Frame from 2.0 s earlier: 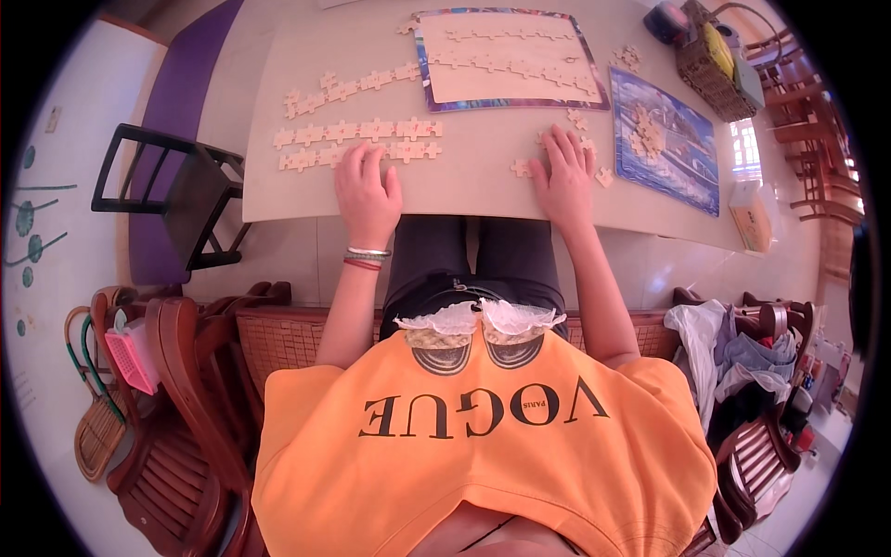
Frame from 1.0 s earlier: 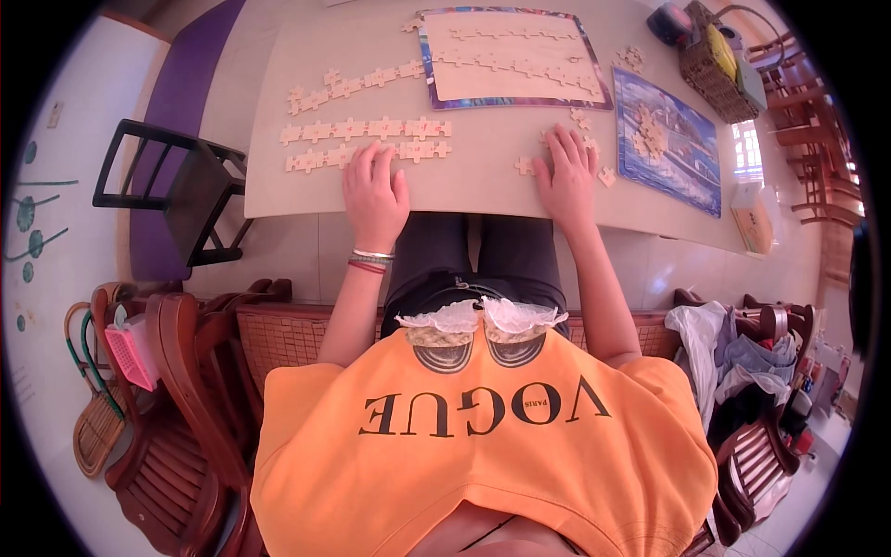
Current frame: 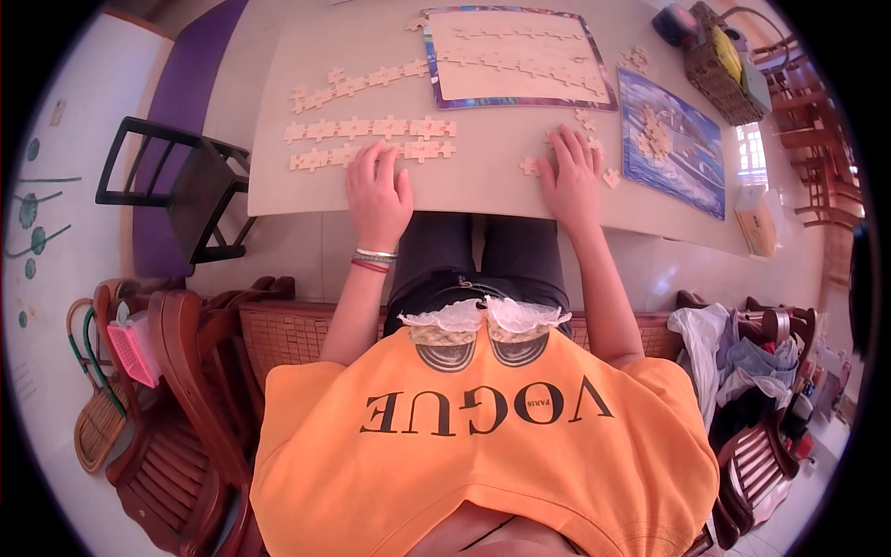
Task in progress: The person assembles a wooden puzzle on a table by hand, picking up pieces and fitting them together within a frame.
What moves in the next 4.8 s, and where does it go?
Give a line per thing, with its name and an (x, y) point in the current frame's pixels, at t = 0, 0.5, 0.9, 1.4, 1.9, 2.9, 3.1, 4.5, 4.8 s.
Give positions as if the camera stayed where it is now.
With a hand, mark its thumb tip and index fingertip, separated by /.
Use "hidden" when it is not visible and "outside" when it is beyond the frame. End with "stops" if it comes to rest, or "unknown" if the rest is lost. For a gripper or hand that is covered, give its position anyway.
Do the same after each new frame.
long strip of joined wooden puzzle pieces: (373, 153) (373, 153) (374, 154) (375, 155) (377, 155) (378, 164) (380, 165) (379, 171) (369, 167)

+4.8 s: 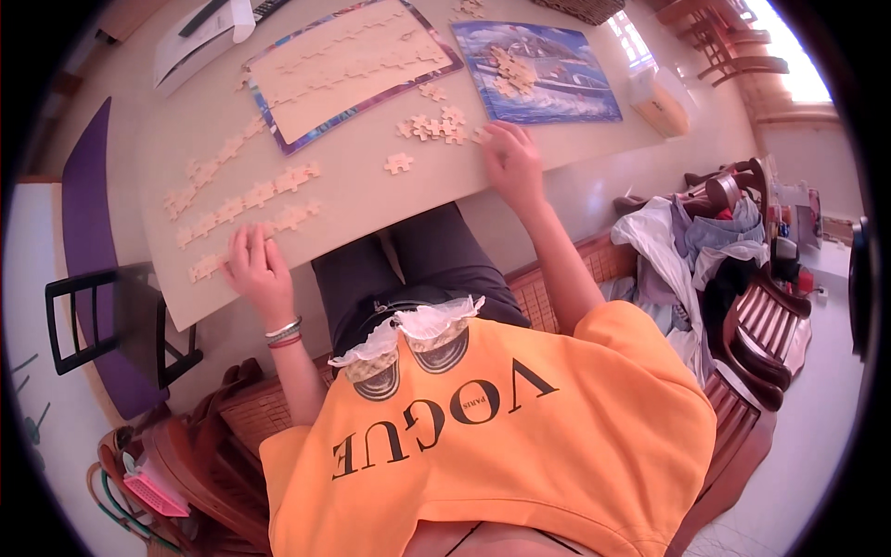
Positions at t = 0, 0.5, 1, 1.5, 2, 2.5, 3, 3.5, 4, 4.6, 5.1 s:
wooden puzzle piece: (398, 163) (391, 175) (384, 187) (379, 190) stops
wooden puzzle piece: hidden hidden (464, 149) (464, 149) (464, 149) (464, 149) (464, 149) (464, 149) (464, 149) (464, 149) (447, 160)
left hand: (268, 243)/(259, 225) (404, 199)/(404, 166) (386, 210)/(378, 179) (377, 206)/(368, 180) (371, 202)/(368, 177) (367, 203)/(366, 180) stops
right hand: (489, 145)/(489, 126) (442, 135)/(439, 118) (421, 174)/(418, 168) (445, 151)/(446, 138) (426, 169)/(427, 151) (420, 141)/(417, 126) (408, 159)/(400, 139) (448, 139)/(448, 118) (485, 142)/(480, 126) (464, 153)/(467, 132) (452, 162)/(459, 154)

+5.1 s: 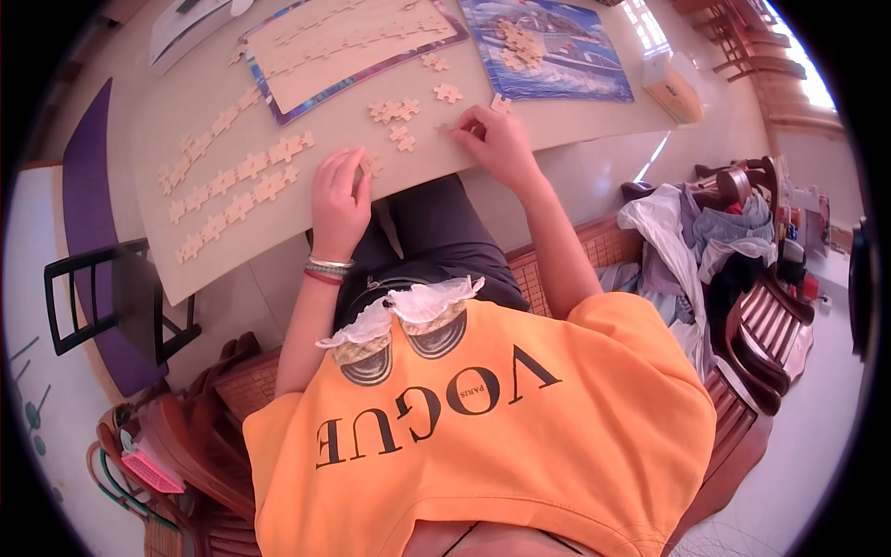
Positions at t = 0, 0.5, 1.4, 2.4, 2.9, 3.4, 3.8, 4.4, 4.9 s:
wooden puzzle piece: (447, 131) (410, 154) (391, 169) (427, 147) (421, 140) stops
left hand: (364, 176)/(361, 149) (369, 176)/(362, 150) (345, 174)/(352, 158) (409, 155)/(405, 138) (410, 156)/(402, 142) (410, 156)/(402, 144) (410, 156)/(407, 133) (409, 154)/(407, 140) (413, 158)/(414, 145)
right hand: (454, 134)/(461, 127) (421, 151)/(421, 142) (385, 185)/(379, 168) (433, 144)/(436, 126) (429, 140)/(432, 127) (424, 133)/(431, 133) (424, 135)/(432, 135) (419, 149)/(423, 129) (424, 138)/(422, 122)

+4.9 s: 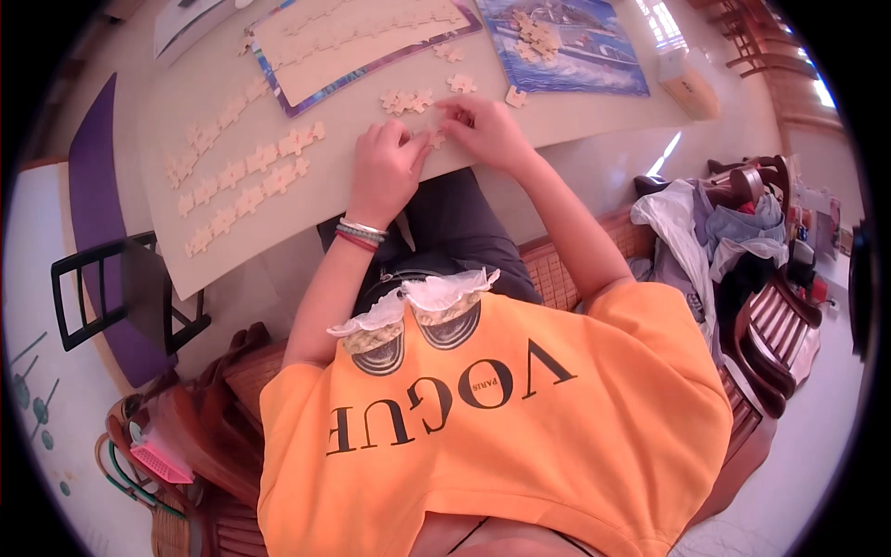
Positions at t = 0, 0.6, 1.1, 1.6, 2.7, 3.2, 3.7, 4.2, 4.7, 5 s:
wooden puzzle piece: (422, 100) (449, 101) (462, 112) stops
left hand: (426, 148)/(428, 136) (404, 142)/(404, 118) (408, 106)/(397, 76) (369, 121)/(378, 89) (368, 118)/(376, 94) (372, 114)/(378, 95) (374, 112)/(380, 95) (373, 113)/(380, 96) (378, 120)/(396, 99) (377, 120)/(394, 101)
right hand: (437, 129)/(435, 113) (434, 106)/(443, 85) (463, 96)/(464, 91) (467, 96)/(465, 89) (410, 100)/(406, 81) (407, 103)/(401, 83) (396, 105)/(393, 88) (398, 109)/(393, 86) (395, 106)/(393, 89) (445, 55)/(449, 43)

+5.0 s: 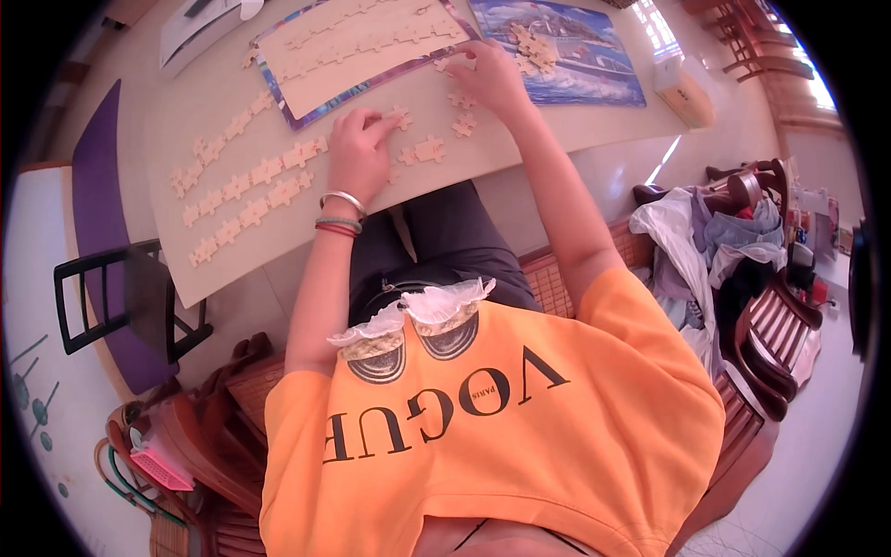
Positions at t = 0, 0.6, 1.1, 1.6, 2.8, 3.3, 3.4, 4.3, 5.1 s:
wooden puzzle piece: (385, 172) (385, 172) (385, 172) (385, 172) (385, 172) (385, 172) (385, 172) (385, 172) (350, 184)
wooden puzzle piece: (461, 99) (461, 99) (461, 99) (461, 99) (461, 99) (461, 99) (461, 99) (423, 125) hidden
wooden puzzle piece: (465, 125) (465, 125) (468, 139) (442, 178) (466, 125) hidden hidden hidden (468, 134)
wooden puzzle piece: (448, 64) (461, 110) (467, 118) (467, 118) (481, 129) hidden hidden hidden (489, 135)
left hand: (379, 135)/(396, 116) (392, 143)/(398, 125) (387, 180)/(388, 144) (381, 181)/(382, 149) (453, 158)/(462, 128) (480, 163)/(476, 134) (480, 160)/(475, 134) (367, 177)/(353, 141) (339, 183)/(340, 167)
right hand: (445, 70)/(449, 58) (456, 114)/(456, 109) (474, 133)/(470, 128) (441, 175)/(439, 169) (488, 121)/(489, 118) (491, 124)/(492, 120) (492, 123)/(491, 119) (415, 130)/(418, 122) (380, 169)/(376, 153)

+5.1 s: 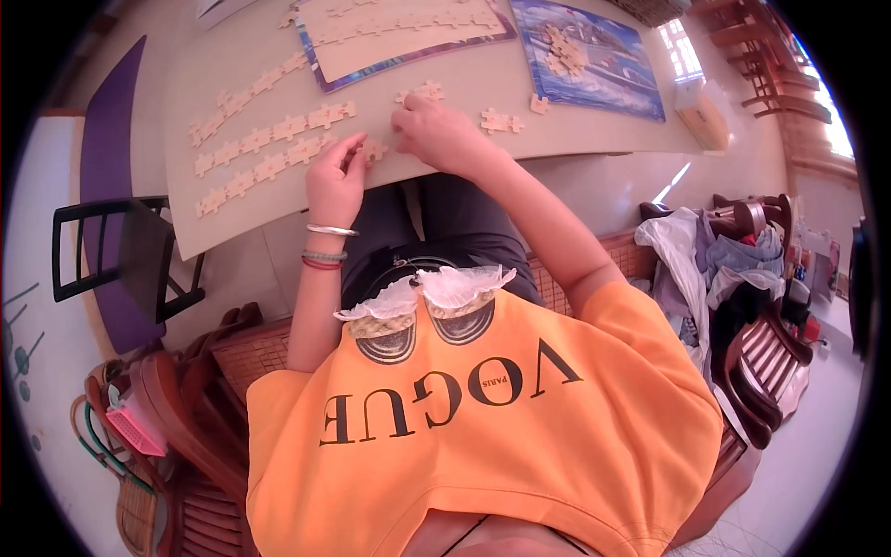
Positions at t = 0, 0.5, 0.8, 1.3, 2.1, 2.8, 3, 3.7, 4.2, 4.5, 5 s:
wooden puzzle piece: (373, 150) (380, 153) (389, 155) (369, 156) (371, 157) (364, 168) (363, 168) (362, 163) (364, 162) stops
left hand: (360, 152)/(363, 137) (371, 153)/(375, 131) (379, 158)/(370, 122) (356, 153)/(354, 144) (357, 152)/(356, 146) (355, 148)/(359, 140) (360, 165)/(354, 150) (364, 180)/(362, 143) (366, 177)/(359, 137) (365, 177)/(361, 137) (374, 171)/(363, 151)
right hand: (402, 145)/(400, 129) (405, 127)/(407, 124) (390, 138)/(388, 133) (391, 168)/(380, 147) (393, 169)/(381, 141) stops

